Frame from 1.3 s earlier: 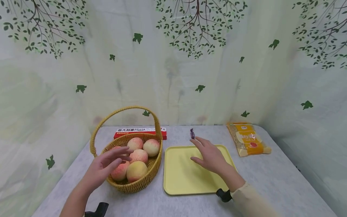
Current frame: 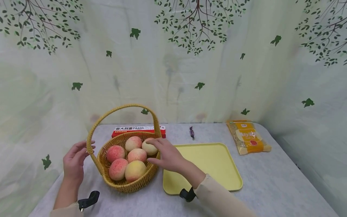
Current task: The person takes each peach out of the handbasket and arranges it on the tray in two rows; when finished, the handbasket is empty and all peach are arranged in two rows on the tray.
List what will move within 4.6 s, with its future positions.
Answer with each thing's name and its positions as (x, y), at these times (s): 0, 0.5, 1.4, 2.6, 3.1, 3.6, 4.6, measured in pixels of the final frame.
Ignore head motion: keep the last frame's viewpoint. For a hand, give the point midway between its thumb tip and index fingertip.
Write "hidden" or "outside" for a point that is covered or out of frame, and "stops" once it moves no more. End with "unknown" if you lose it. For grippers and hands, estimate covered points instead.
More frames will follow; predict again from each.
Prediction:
yellow peach with pink blush: (136, 171) (136, 171) (135, 172) (136, 170) (137, 165) (150, 158) (177, 151)
left hand: (84, 144) (102, 142) (106, 144) (105, 146) stops
right hand: (142, 151) (130, 159) (129, 169) (129, 167) (132, 159) (144, 154) (171, 147)

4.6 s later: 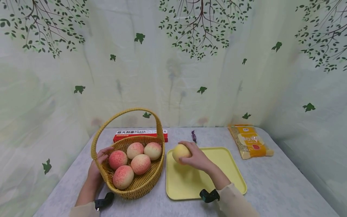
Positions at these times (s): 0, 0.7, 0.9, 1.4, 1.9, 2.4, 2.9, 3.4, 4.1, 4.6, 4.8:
right hand: (174, 151) (175, 154) (173, 152) (172, 152) (171, 150) (163, 146) (145, 155) (130, 167) (119, 176) (117, 177) (116, 178)

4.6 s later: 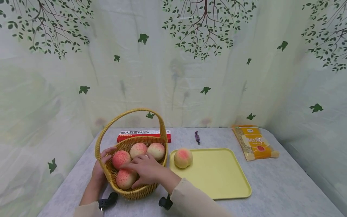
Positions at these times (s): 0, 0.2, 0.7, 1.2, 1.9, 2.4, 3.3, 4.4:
pink speckled peach: (126, 178) (126, 178) (127, 179) (126, 174) (135, 167) (148, 164) (173, 157) (202, 154)
right hand: (120, 177) (119, 178) (120, 178) (121, 172) (128, 167) (140, 163) (163, 157) (193, 151)

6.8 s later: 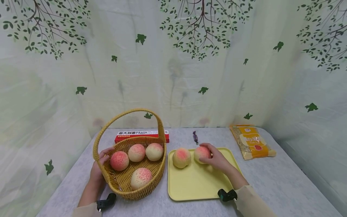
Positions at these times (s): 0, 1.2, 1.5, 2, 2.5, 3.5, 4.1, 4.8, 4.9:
right hand: (194, 151) (193, 144) (187, 144) (173, 144) (158, 155) (138, 168) (133, 174) stops

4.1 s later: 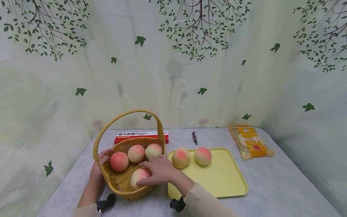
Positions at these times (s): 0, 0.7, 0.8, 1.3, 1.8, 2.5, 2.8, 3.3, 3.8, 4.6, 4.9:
cream peach with pink speckles: (141, 179) (141, 179) (140, 179) (139, 174) (140, 167) (153, 159) (162, 157) (172, 158) (182, 155) (202, 146) (210, 144)
right hand: (133, 175) (134, 176) (134, 176) (133, 169) (136, 162) (149, 155) (157, 154) (166, 155) (174, 152) (193, 142) (201, 140)

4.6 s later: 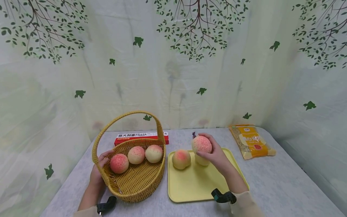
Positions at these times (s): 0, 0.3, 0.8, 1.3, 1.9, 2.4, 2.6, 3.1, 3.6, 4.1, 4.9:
cream peach with pink speckles: (202, 146) (210, 144) (220, 145) (224, 150) (223, 154) stops
right hand: (193, 143) (201, 140) (211, 141) (214, 145) (213, 149) (212, 151) (212, 151) (213, 149) (214, 145) (209, 139) (188, 145)

